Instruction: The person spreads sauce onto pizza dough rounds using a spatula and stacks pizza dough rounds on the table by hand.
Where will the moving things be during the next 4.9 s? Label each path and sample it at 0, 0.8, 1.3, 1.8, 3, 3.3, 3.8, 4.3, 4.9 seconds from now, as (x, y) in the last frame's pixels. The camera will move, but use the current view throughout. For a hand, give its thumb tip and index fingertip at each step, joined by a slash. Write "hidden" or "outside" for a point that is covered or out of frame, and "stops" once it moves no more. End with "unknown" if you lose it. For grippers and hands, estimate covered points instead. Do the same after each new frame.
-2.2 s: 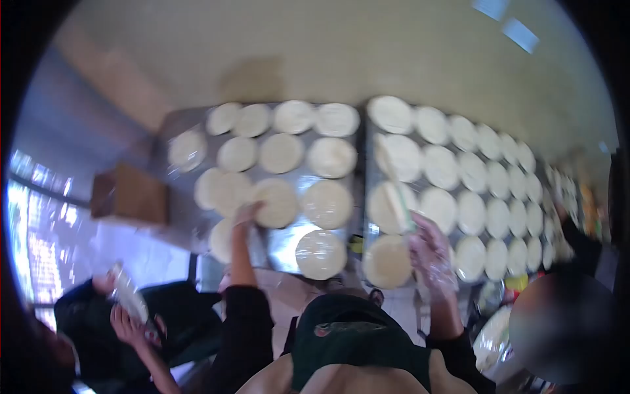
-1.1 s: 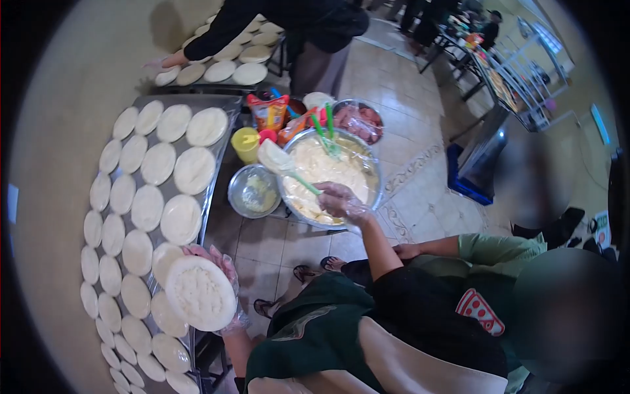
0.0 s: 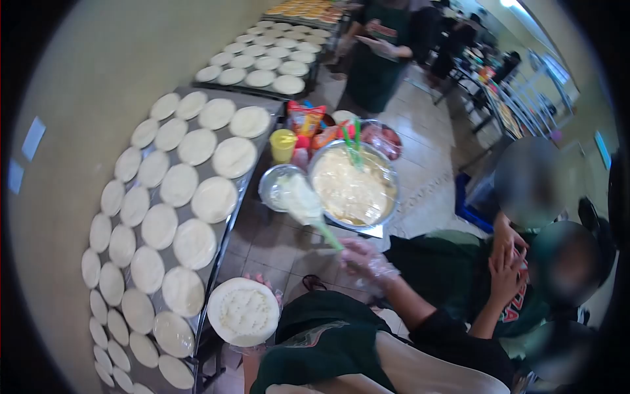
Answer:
light green spatula: (315, 219) (344, 211) (354, 222) (355, 217) (315, 253) (282, 298) (296, 292) (295, 266) (311, 303)
pizza dough round: (243, 312) (259, 305) (270, 283) (274, 272) (288, 253) (272, 286) (250, 312) (263, 306) (261, 298)
left hand: (231, 296)/(246, 276) (248, 292)/(265, 273) (257, 270)/(275, 253) (261, 261)/(279, 246) (271, 243)/(289, 228) (251, 274)/(275, 263) (244, 307)/(260, 285) (238, 297)/(262, 276) (221, 297)/(259, 262)
right hand: (340, 253)/(332, 242) (355, 214)/(359, 216) (366, 223)/(364, 222) (373, 223)/(370, 221) (357, 269)/(349, 263) (319, 313)/(311, 306) (343, 303)/(327, 300) (339, 286)/(323, 278) (354, 315)/(340, 309)

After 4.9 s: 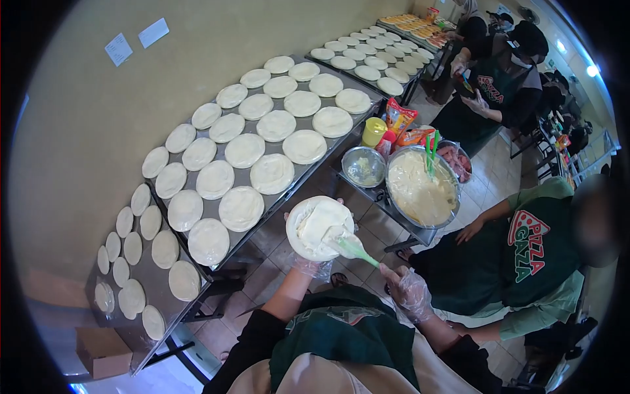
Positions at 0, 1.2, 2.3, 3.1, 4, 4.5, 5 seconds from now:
light green spatula: (358, 253) (350, 262) (341, 258) (344, 235) (301, 256) (310, 247) (429, 214)
pizza dough round: (320, 229) (313, 228) (315, 250) (307, 257) (291, 267) (310, 258) (319, 241)
left hand: (286, 213)/(332, 198) (294, 213)/(324, 200) (300, 229)/(332, 224) (298, 231)/(334, 232) (271, 249)/(294, 237) (292, 241)/(314, 234) (301, 224)/(334, 215)
right hand: (389, 280)/(381, 268) (386, 288)/(382, 276) (390, 273)/(366, 258) (382, 253)/(369, 244) (352, 257)/(324, 253) (362, 248)/(335, 242) (441, 225)/(439, 220)

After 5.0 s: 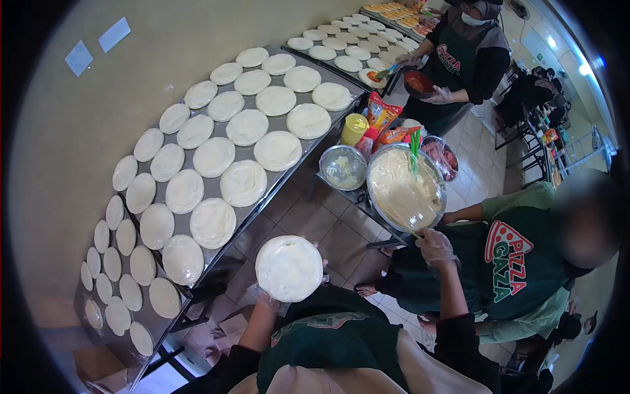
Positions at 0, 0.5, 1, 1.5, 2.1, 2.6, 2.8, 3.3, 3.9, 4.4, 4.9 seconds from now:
light green spatula: (406, 228) (409, 231) (409, 231) (409, 231) (409, 231) (402, 224) (397, 224) (399, 219) (402, 217) (370, 213) (305, 263)
pizza dough round: (288, 268) (294, 267) (278, 277) (270, 283) (275, 285) (301, 246) (314, 236) (334, 219) (338, 220) (339, 221) (296, 263)
left hand: (268, 251)/(303, 239) (275, 250)/(304, 239) (263, 258)/(291, 249) (254, 260)/(287, 258) (260, 265)/(290, 261) (286, 228)/(315, 223) (299, 219)/(326, 215) (320, 202)/(352, 207) (329, 204)/(350, 205) (334, 211)/(345, 205) (278, 247)/(309, 240)
right hand: (418, 241)/(417, 234) (354, 238)/(345, 219) outside outside outside (412, 239)/(417, 231) (409, 235)/(412, 233) (409, 227)/(406, 224) (417, 227)/(414, 222) (392, 236)/(388, 226) (340, 293)/(334, 286)

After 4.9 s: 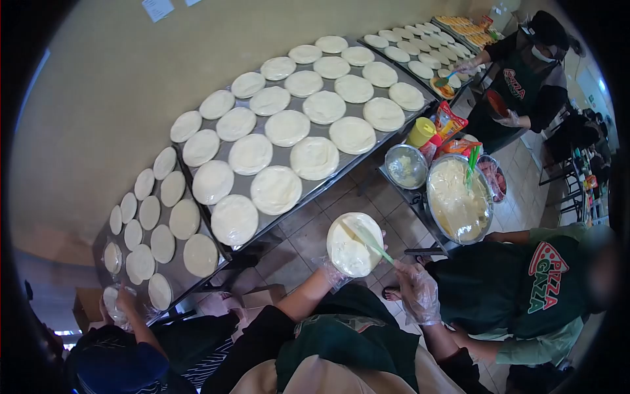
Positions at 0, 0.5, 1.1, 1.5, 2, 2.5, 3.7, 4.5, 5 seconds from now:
light green spatula: (370, 242) (339, 254) (314, 236) (303, 241) (313, 258) (325, 267) (315, 227) (357, 232) (317, 261)
pizza dough round: (354, 244) (323, 260) (314, 248) (306, 247) (304, 252) (300, 250) (305, 251) (293, 228) (295, 225)
left hand: (341, 226)/(372, 224) (305, 238)/(337, 231) (297, 236)/(328, 232) (284, 239)/(309, 227) (278, 244)/(305, 223) (280, 255)/(299, 237) (311, 250)/(309, 232) (309, 229)/(296, 208) (272, 231)/(286, 207)
right hand: (397, 279)/(394, 270) (382, 290)/(363, 277) (372, 256)/(350, 246) (368, 253)/(338, 247) (366, 273)/(342, 269) (378, 282)/(356, 277) (372, 241)/(351, 233) (410, 248)/(388, 239) (386, 263)/(361, 259)

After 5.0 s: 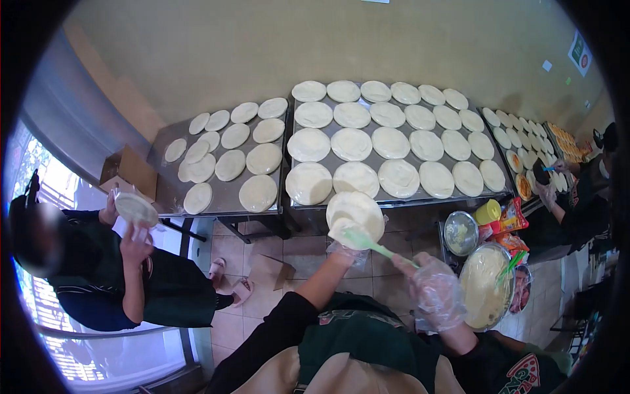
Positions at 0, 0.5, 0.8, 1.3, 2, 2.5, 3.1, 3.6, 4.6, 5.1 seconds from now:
light green spatula: (367, 243) (379, 252) (372, 252) (384, 229) (327, 201) (293, 171) (277, 166) (298, 147) (475, 298) (467, 302)
pizza dough round: (355, 219) (338, 219) (334, 217) (330, 230) (249, 241) (220, 200) (228, 197) stops
pizza dough round: (230, 164) (230, 164) (230, 164) (230, 164) (230, 164) (230, 164) (230, 164) (230, 164) (346, 177) (408, 257)
left hand: (337, 210)/(360, 200) (361, 224)/(356, 202) (362, 227)/(352, 204) (323, 226)/(334, 211) (232, 237)/(244, 222) (201, 209)/(214, 199) (211, 215)/(217, 223) (232, 174)/(226, 171) (346, 168)/(369, 165) (428, 238)/(443, 253)
right hand: (416, 277)/(401, 260) (419, 285)/(407, 270) (414, 286)/(402, 271) (411, 264)/(406, 251) (360, 234)/(353, 222) (313, 196)/(306, 186) (298, 188)/(293, 177) (303, 174)/(307, 168) (483, 319)/(481, 313) (468, 313)/(469, 310)

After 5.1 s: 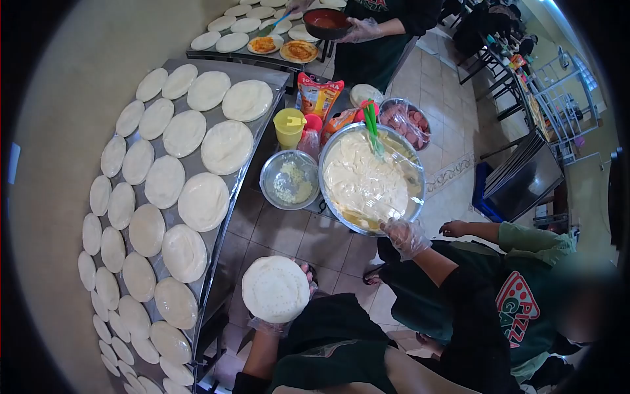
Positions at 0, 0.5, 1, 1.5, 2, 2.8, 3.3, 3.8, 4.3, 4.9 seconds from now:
light green spatula: (372, 223) (367, 223) (376, 221) (272, 250) (203, 327) (196, 378) (212, 382) (232, 354) (225, 321) (217, 307)
pizza dough round: (276, 290) (280, 268) (308, 244) (264, 235) (204, 304) (182, 358) (186, 347) (204, 337) (222, 316) (238, 325)
left hand: (260, 271)/(289, 260) (262, 255)/(289, 242) (288, 231)/(312, 219) (240, 234)/(265, 210) (172, 320)/(181, 294) (163, 377)/(156, 359) (175, 371)/(166, 343) (176, 352)/(187, 336) (194, 331)/(204, 308) (198, 331)/(217, 312)
right hand: (387, 230)/(384, 224) (389, 232)/(388, 228) (397, 222)/(395, 220) (331, 269)/(319, 258) (258, 341)/(241, 336) (239, 385)/(217, 385) (258, 387)/(237, 387) (284, 355)/(258, 355) (279, 326)/(253, 328) (275, 317)/(249, 317)

